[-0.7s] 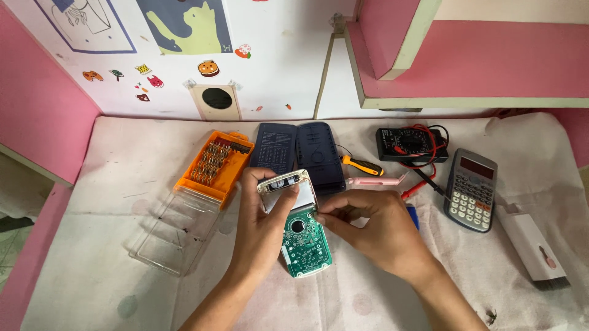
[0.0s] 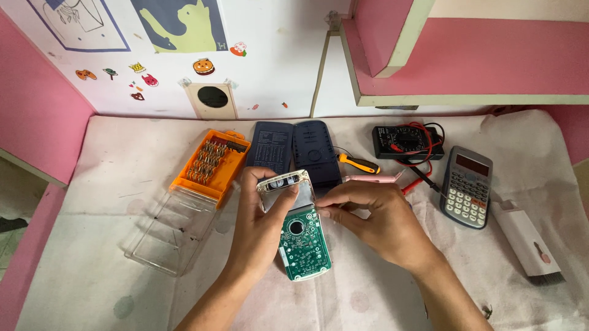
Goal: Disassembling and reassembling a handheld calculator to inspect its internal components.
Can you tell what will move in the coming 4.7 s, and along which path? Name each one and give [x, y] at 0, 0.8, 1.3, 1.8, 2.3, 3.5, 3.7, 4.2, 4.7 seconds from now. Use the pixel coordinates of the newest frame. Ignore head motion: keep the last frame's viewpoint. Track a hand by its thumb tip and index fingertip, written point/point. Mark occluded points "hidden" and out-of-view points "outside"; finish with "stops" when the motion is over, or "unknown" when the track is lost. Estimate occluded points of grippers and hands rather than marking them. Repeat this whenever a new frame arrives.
left hand: [294, 188]/[277, 182] [296, 190]/[280, 185] [297, 190]/[281, 187] [297, 191]/[281, 187] [302, 198]/[286, 193] [289, 194]/[296, 182] [281, 192]/[298, 179] [279, 188]/[305, 177] [278, 190]/[298, 174]

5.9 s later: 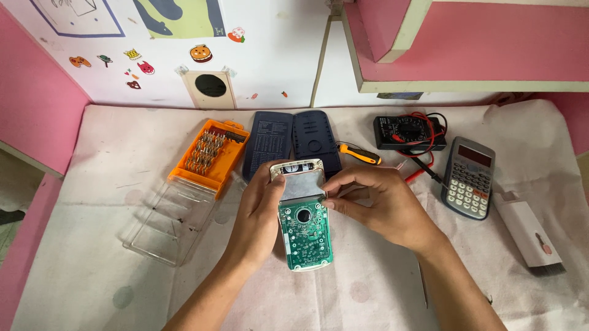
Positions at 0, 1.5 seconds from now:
left hand: [279, 177]/[297, 163] [296, 178]/[298, 169]

